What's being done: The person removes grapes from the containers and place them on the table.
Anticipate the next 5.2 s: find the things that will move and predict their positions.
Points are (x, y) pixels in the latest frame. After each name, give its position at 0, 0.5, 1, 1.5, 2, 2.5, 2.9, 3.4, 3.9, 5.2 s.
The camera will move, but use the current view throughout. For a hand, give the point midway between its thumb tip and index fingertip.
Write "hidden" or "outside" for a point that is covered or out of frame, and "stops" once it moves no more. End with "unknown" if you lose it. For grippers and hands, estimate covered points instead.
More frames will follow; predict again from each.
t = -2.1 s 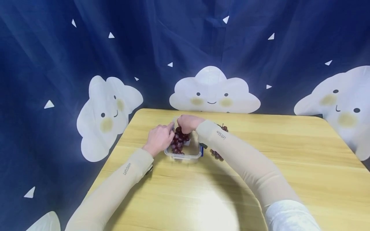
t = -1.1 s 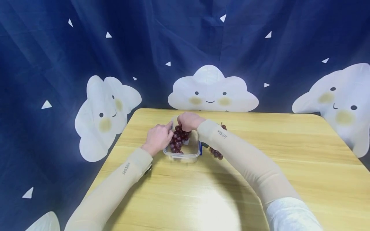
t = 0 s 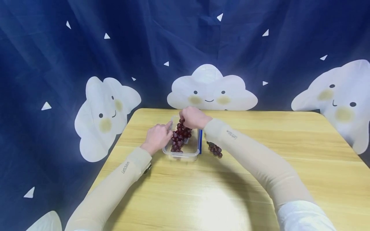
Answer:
large bunch of red grapes: (180, 135) (182, 133) (186, 129) (189, 126) (194, 121) (204, 116) (217, 115) (228, 118) (237, 122) (239, 132)
right hand: (184, 122) (185, 118) (188, 113) (191, 111) (197, 105) (210, 100) (223, 98) (235, 102) (245, 106) (247, 118)

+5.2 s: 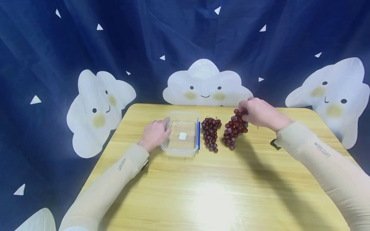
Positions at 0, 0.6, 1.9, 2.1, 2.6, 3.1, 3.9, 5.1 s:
large bunch of red grapes: (235, 128) (236, 130) (237, 133) (237, 133) (237, 133) (239, 134) (242, 134) (242, 135)
right hand: (244, 115) (248, 118) (253, 126) (251, 125) (233, 129) (224, 140) (230, 145) (233, 149)

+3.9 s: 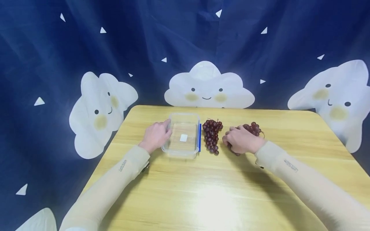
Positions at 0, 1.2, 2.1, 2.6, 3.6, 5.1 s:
right hand: (231, 147) (234, 152) (249, 123) (258, 127) (251, 130) (246, 124)

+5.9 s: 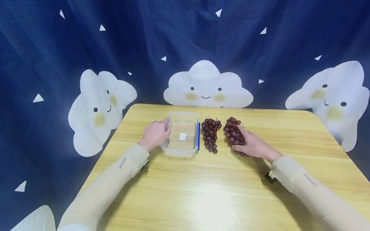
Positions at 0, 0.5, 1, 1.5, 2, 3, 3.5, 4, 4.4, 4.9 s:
right hand: (234, 135) (232, 135) (235, 140) (236, 143) (235, 144) (211, 142) (218, 131) (230, 121) stops

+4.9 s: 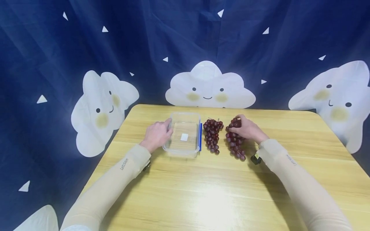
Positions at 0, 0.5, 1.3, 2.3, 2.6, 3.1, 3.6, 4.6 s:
clear plastic container with blue clip: (183, 135) (183, 135) (183, 135) (183, 135) (183, 135) (183, 135) (183, 133) (178, 126)
left hand: (170, 124) (170, 124) (170, 124) (170, 124) (170, 124) (169, 124) (169, 123) (165, 116)
right hand: (233, 123) (239, 123) (235, 133) (236, 134) (228, 133) (201, 129) (194, 130) (190, 123)

